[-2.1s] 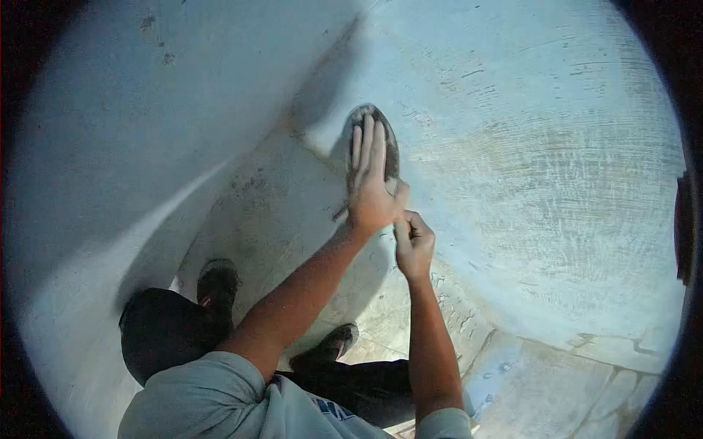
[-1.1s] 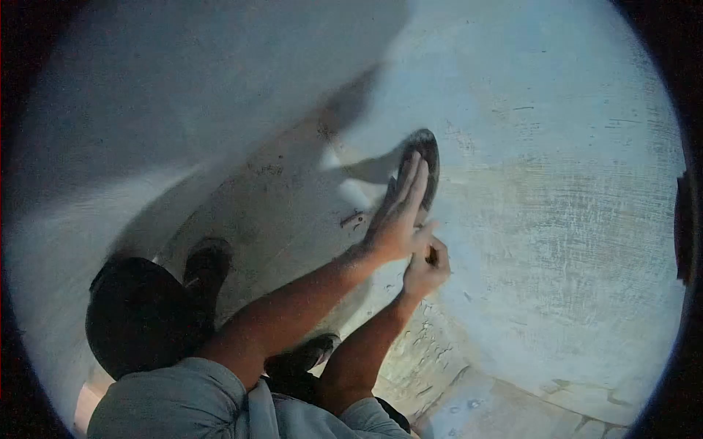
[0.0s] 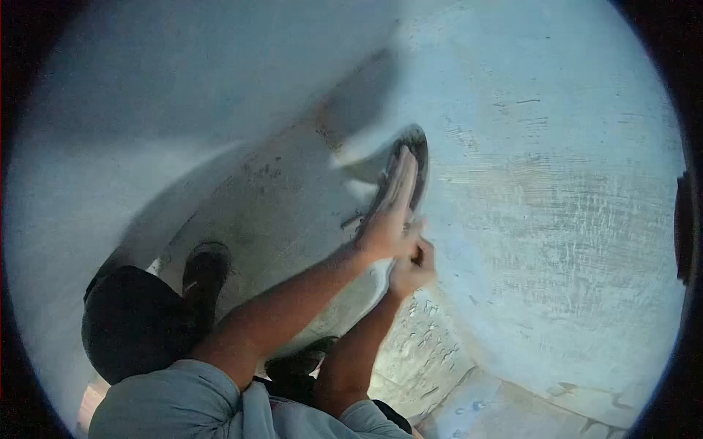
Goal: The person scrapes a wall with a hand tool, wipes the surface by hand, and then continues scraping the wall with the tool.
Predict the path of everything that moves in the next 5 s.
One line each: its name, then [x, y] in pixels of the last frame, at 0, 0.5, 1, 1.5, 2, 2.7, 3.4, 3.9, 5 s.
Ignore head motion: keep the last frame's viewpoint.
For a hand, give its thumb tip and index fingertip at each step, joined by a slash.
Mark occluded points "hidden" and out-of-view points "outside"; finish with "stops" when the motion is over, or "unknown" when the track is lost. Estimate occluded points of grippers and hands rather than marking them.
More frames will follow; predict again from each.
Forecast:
metal trowel with wooden handle: [418, 182] [386, 131] [409, 171] [403, 161] [413, 166] [406, 162] [404, 149] [393, 162] [426, 181]
left hand: [421, 210]/[407, 152] [407, 166]/[381, 113] [405, 189]/[395, 144] [412, 181]/[400, 130] [416, 184]/[399, 127] [414, 181]/[397, 123] [416, 170]/[389, 110] [429, 188]/[396, 127] [435, 201]/[414, 147]
right hand: [401, 233]/[409, 230] [388, 205]/[394, 195] [394, 223]/[404, 210] [394, 221]/[401, 209] [395, 212]/[402, 200] [388, 209]/[392, 203] [396, 203]/[402, 200] [412, 219]/[420, 220] [423, 238]/[423, 235]

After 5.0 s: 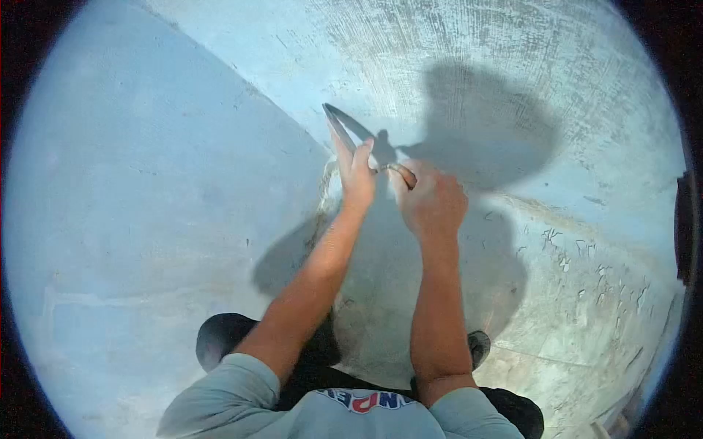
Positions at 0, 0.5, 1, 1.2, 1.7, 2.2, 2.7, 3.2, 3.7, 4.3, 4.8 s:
metal trowel with wooden handle: [357, 137] [374, 148] [400, 149] [361, 139] [430, 165] [412, 159] [391, 159] [396, 160] [399, 158] [404, 159] [367, 152]
left hand: [379, 141]/[347, 124] [378, 154]/[375, 144] [419, 145]/[369, 113] [392, 136]/[340, 113] [451, 166]/[405, 123] [418, 162]/[377, 119] [418, 166]/[370, 121] [421, 172]/[372, 123] [423, 164]/[370, 117] [434, 167]/[381, 120] [384, 150]/[351, 122]
right hand: [405, 176]/[417, 173] [421, 173]/[418, 160] [438, 171]/[436, 162] [407, 175]/[409, 163] [471, 202]/[470, 190] [446, 187]/[444, 176] [435, 192]/[435, 182] [435, 189]/[435, 181] [439, 188]/[441, 182] [445, 189]/[450, 188] [412, 177]/[418, 172]

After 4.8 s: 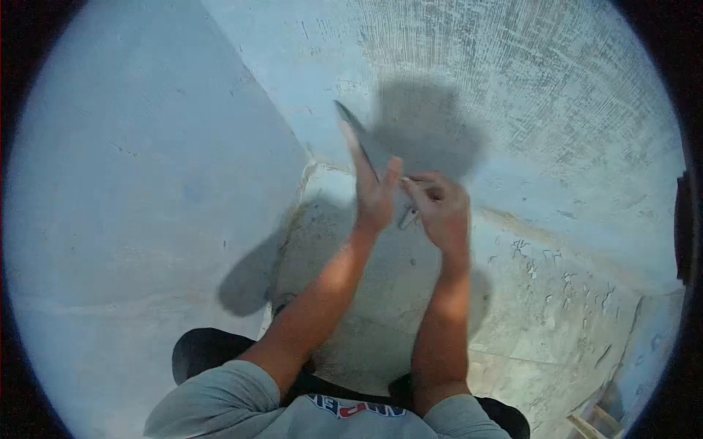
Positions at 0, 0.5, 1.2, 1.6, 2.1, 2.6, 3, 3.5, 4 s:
metal trowel with wooden handle: [369, 157] [368, 154] [368, 155] [353, 158] [355, 151] [345, 147] [346, 144] [383, 152] [337, 142]
left hand: [393, 156]/[353, 125] [386, 160]/[347, 125] [377, 158]/[340, 127] [366, 155]/[340, 129] [368, 155]/[343, 128] [330, 151]/[328, 136] [360, 154]/[338, 128] [376, 163]/[352, 133] [345, 148]/[349, 130]
right hand: [412, 185]/[416, 181] [404, 183]/[408, 181] [402, 181]/[406, 179] [392, 179]/[396, 181] [399, 189]/[404, 187] [380, 184]/[387, 183] [393, 180]/[400, 180] [416, 187]/[424, 186] [392, 183]/[404, 185]

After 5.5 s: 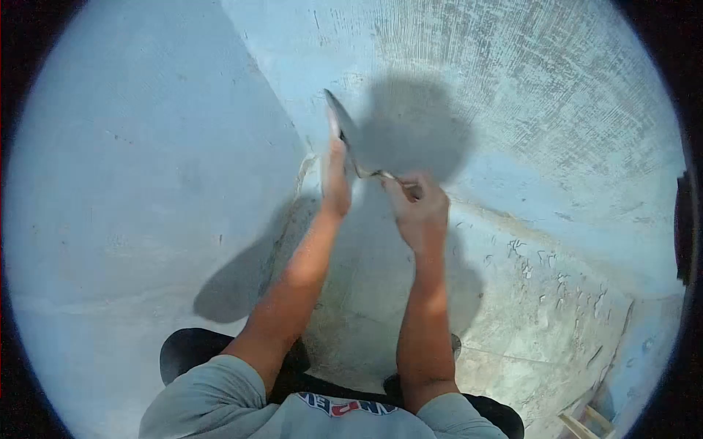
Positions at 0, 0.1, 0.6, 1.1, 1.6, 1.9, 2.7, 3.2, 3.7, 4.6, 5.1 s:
metal trowel with wooden handle: [353, 148] [376, 153] [370, 143] [351, 127] [379, 144] [401, 148] [434, 164] [438, 158] [391, 143] [410, 150] [421, 151]
left hand: [335, 145]/[347, 130] [353, 158]/[350, 134] [354, 146]/[351, 124] [358, 136]/[351, 116] [408, 137]/[372, 120] [432, 151]/[387, 108] [460, 173]/[409, 114] [457, 168]/[400, 110] [430, 166]/[386, 111] [444, 164]/[398, 103] [445, 163]/[402, 103]
right hand: [393, 181]/[403, 186] [409, 181]/[418, 185] [411, 171]/[419, 172] [409, 164]/[414, 162] [432, 185]/[427, 166] [440, 207]/[429, 184] [471, 205]/[466, 188] [475, 181]/[470, 168] [443, 178]/[440, 162] [450, 186]/[446, 166] [464, 185]/[461, 164]

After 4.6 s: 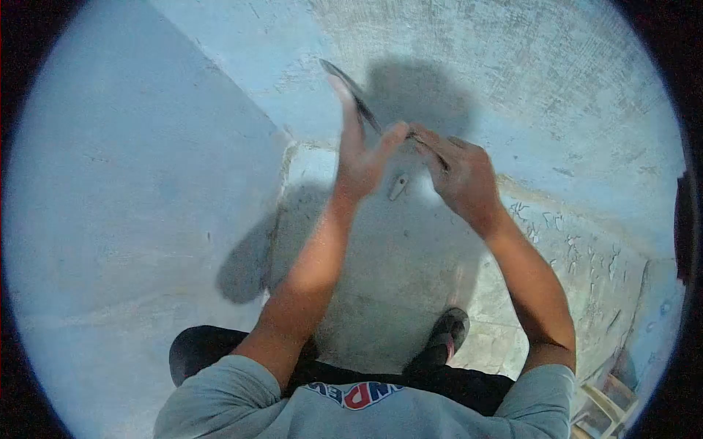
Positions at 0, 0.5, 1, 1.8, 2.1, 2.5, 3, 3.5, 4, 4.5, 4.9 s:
metal trowel with wooden handle: [370, 117] [382, 117] [381, 120] [399, 119] [396, 126] [400, 127] [386, 127] [384, 120] [375, 122] [369, 127] [345, 107]
left hand: [404, 125]/[351, 73] [408, 125]/[354, 72] [417, 133]/[352, 75] [421, 130]/[358, 80] [424, 135]/[370, 89] [418, 132]/[368, 90] [406, 130]/[360, 92] [404, 123]/[355, 88] [388, 126]/[346, 93] [390, 133]/[349, 93] [369, 117]/[325, 87]
right hand: [421, 150]/[415, 129] [435, 145]/[429, 124] [434, 151]/[429, 129] [438, 147]/[431, 123] [438, 152]/[432, 133] [437, 148]/[431, 131] [431, 154]/[425, 136] [430, 144]/[424, 129] [419, 148]/[412, 129] [416, 158]/[408, 136] [390, 142]/[383, 120]

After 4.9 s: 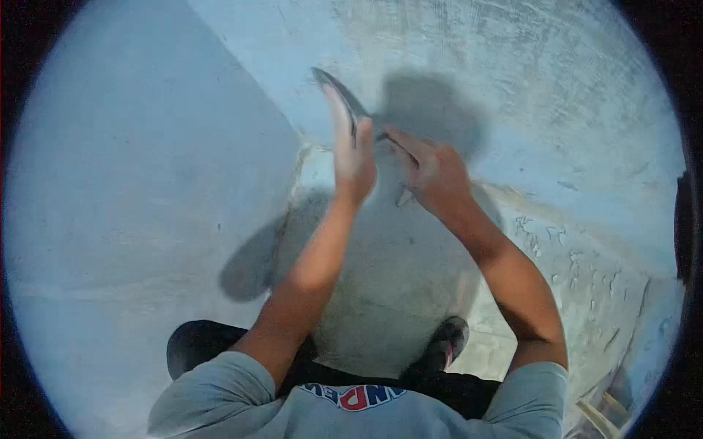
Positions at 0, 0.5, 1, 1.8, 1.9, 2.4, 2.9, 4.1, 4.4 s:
metal trowel with wooden handle: [356, 114] [341, 125] [355, 127] [322, 109] [331, 113] [329, 116] [350, 123] [359, 115] [357, 109]
left hand: [378, 125]/[338, 94] [364, 128]/[323, 90] [357, 129]/[319, 86] [339, 118]/[301, 81] [343, 122]/[304, 83] [346, 123]/[304, 86] [353, 126]/[314, 85] [383, 122]/[333, 83] [369, 115]/[320, 73]
right hand: [397, 150]/[391, 129] [387, 160]/[373, 136] [386, 157]/[376, 134] [371, 142]/[359, 122] [376, 145]/[364, 126] [378, 147]/[368, 130] [382, 145]/[377, 132] [400, 145]/[396, 138] [400, 139]/[397, 129]

